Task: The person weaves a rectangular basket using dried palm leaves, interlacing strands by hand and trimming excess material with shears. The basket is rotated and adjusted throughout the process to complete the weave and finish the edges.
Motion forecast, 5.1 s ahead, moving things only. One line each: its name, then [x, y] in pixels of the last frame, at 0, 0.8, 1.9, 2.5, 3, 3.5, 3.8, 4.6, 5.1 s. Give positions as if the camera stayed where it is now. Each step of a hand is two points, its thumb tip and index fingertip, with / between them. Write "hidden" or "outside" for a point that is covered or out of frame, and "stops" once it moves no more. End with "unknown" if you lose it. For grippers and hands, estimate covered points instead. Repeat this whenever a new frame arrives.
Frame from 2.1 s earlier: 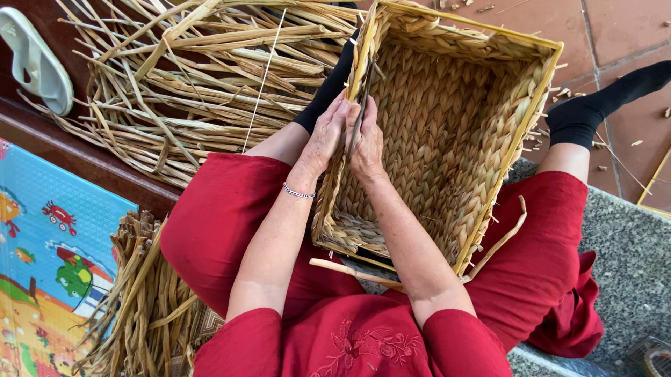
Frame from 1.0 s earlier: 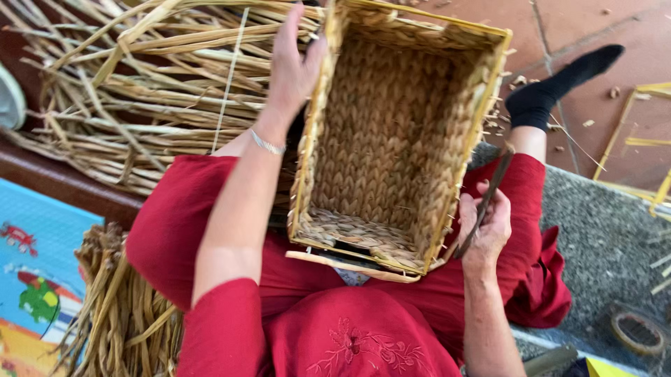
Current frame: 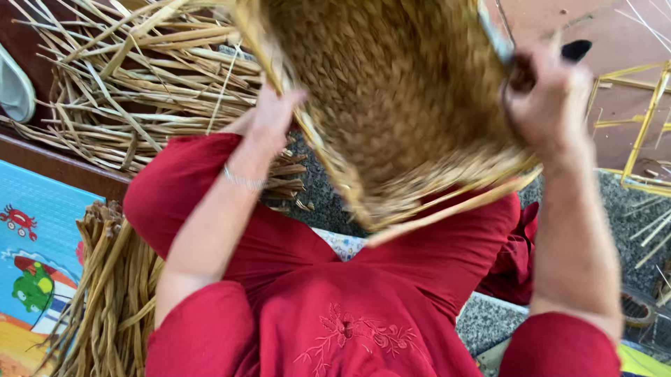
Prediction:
rectangular woven basket: [388, 84] [397, 112] [411, 106] [413, 111] [413, 109] stops
dark metal shears: [518, 75] [469, 49] [326, 145] [321, 149] [318, 148] [309, 150] [313, 146] [327, 148] [324, 145]
left hand: [304, 95]/[289, 69] [315, 188]/[316, 195] [289, 132]/[286, 113] [291, 131]/[288, 112] [288, 138]/[289, 109] stops
right hand: [509, 75]/[517, 60] [464, 76]/[465, 52] [325, 157]/[320, 132] [319, 159]/[316, 134] [316, 157]/[313, 134] [303, 152]/[310, 141] [304, 146]/[311, 144] [312, 144]/[312, 144] [309, 142]/[306, 143]

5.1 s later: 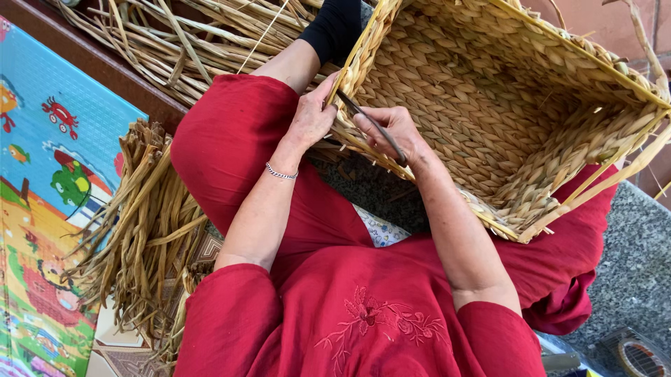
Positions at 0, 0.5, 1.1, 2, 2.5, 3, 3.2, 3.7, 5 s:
rectangular woven basket: [495, 107] [496, 111] [484, 106] [483, 101] [483, 109] [470, 128] [483, 122] [482, 155] [444, 194]
dark metal shears: [371, 125] [355, 128] [371, 127] [364, 141] [591, 257] [542, 274] hidden hidden hidden
left hand: [330, 105]/[341, 68] [328, 105]/[340, 71] [338, 90]/[336, 64] [334, 78]/[334, 64] [332, 76]/[315, 47] [410, 185]/[415, 174] [420, 176]/[419, 169] [460, 184]/[452, 173] [562, 192]/[603, 194]
right hand: [356, 118]/[351, 117] [341, 119]/[349, 125] [361, 123]/[364, 114] [355, 137]/[361, 126] [592, 251]/[608, 234] [537, 269]/[557, 266] [530, 262]/[538, 259] [528, 266]/[528, 267] [554, 232]/[599, 215]

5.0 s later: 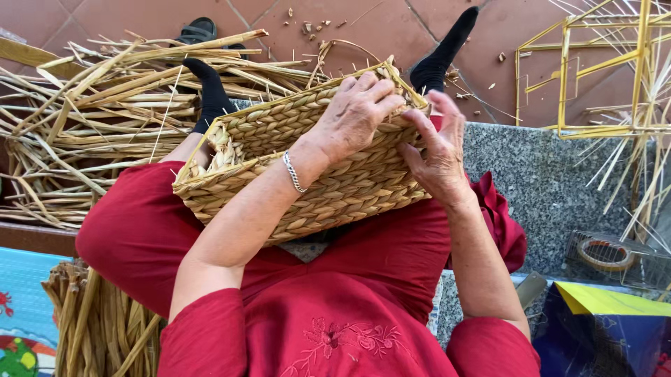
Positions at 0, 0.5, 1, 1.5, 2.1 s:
left hand: [383, 113]/[403, 100] [357, 152]/[375, 119] [352, 142]/[371, 119] [311, 154]/[310, 132] [312, 159]/[326, 141]
right hand: [404, 146]/[406, 113] [406, 148]/[399, 122] [403, 144]/[397, 120] [401, 137]/[395, 120] [350, 153]/[340, 139]

